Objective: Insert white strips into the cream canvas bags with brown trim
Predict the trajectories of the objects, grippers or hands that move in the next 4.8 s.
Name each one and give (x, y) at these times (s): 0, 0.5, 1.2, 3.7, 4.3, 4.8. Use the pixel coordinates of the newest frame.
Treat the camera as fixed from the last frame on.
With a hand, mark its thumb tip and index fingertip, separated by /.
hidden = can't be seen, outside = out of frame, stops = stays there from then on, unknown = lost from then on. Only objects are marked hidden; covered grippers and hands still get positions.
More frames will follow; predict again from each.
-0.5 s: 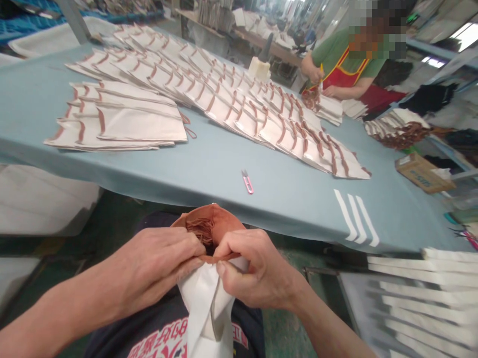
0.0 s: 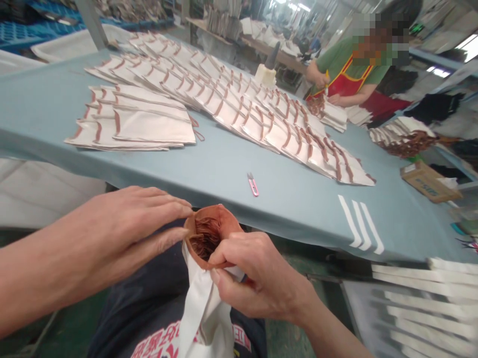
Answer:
white strip: (194, 314) (198, 316) (184, 317) hidden hidden hidden
cream canvas bag with brown trim: (154, 127) (154, 127) (154, 127) (154, 127) (151, 137) (161, 164)
stack of cream canvas bags: (128, 119) (128, 119) (128, 119) (128, 119) (131, 124) (145, 149)
right hand: (221, 271)/(218, 284) (214, 269)/(223, 278) (205, 262)/(220, 274) (184, 196)/(189, 198) (165, 131)/(168, 117) (177, 153)/(180, 156)

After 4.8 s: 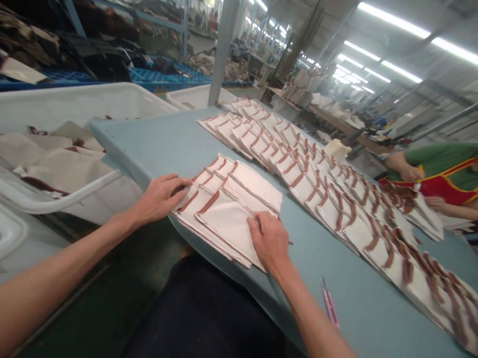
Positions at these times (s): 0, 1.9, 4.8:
cream canvas bag with brown trim: (235, 227) outside hidden
stack of cream canvas bags: (228, 207) (218, 193) (218, 193)
left hand: (184, 190)/(191, 185) (229, 205)/(225, 206) unknown
right hand: (251, 217)/(251, 217) outside unknown

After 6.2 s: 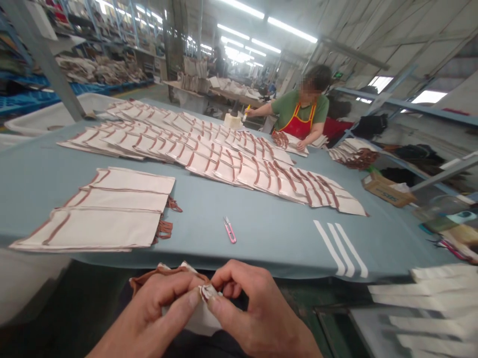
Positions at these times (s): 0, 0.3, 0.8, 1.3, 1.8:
cream canvas bag with brown trim: (187, 303) (189, 295) (197, 291) (210, 302) (185, 301)
right hand: (207, 299)/(210, 303) (211, 296)/(216, 304) (231, 278)/(229, 297) (228, 299)/(228, 302) (204, 310)/(203, 306)

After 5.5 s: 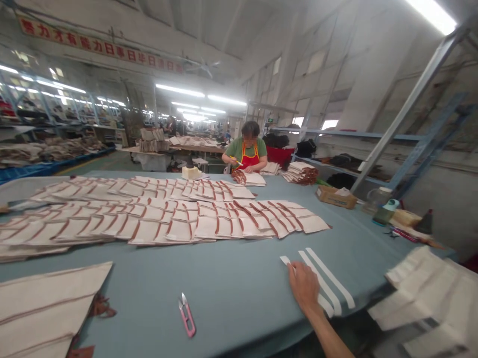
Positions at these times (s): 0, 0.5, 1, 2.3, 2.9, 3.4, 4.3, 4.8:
white strip: (308, 285) outside outside outside outside outside outside outside
right hand: (283, 262)/(287, 264) outside outside outside outside outside outside outside

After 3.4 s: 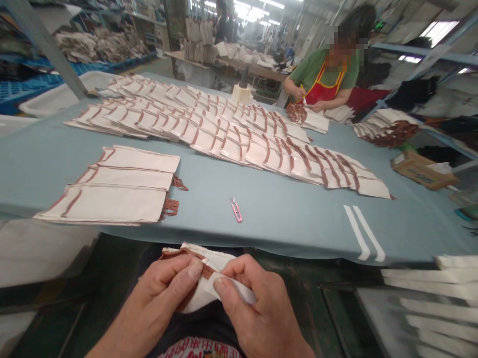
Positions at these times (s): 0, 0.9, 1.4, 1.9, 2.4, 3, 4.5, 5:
cream canvas bag with brown trim: (197, 280) (203, 276) (196, 272) (190, 265) (183, 270) (165, 289) (199, 285) (216, 275)
white strip: (233, 285) (236, 271) (227, 269) (225, 272) (224, 274) (205, 321) (192, 327) (210, 299)
left hand: (203, 261)/(188, 304) (210, 256)/(186, 297) (205, 256)/(196, 287) (214, 265)/(207, 283) (205, 261)/(211, 281) (187, 277)/(191, 309) unknown
right hand: (218, 279)/(217, 291) (221, 260)/(224, 277) (213, 255)/(217, 271) (211, 256)/(212, 269) (211, 259)/(214, 273) (190, 278)/(212, 291) (200, 299)/(214, 298) (212, 292)/(220, 289)

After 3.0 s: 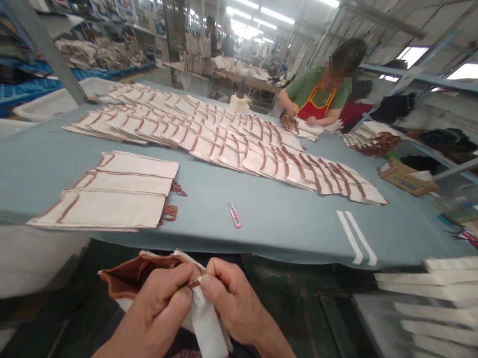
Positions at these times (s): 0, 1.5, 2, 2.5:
cream canvas bag with brown trim: (168, 293) (202, 288) (219, 278) (209, 281)
white strip: (208, 324) (196, 330) (214, 301) (219, 306)
right hand: (194, 280)/(213, 296) (204, 302)/(217, 301) (215, 295)/(223, 292) (234, 290)/(232, 300)

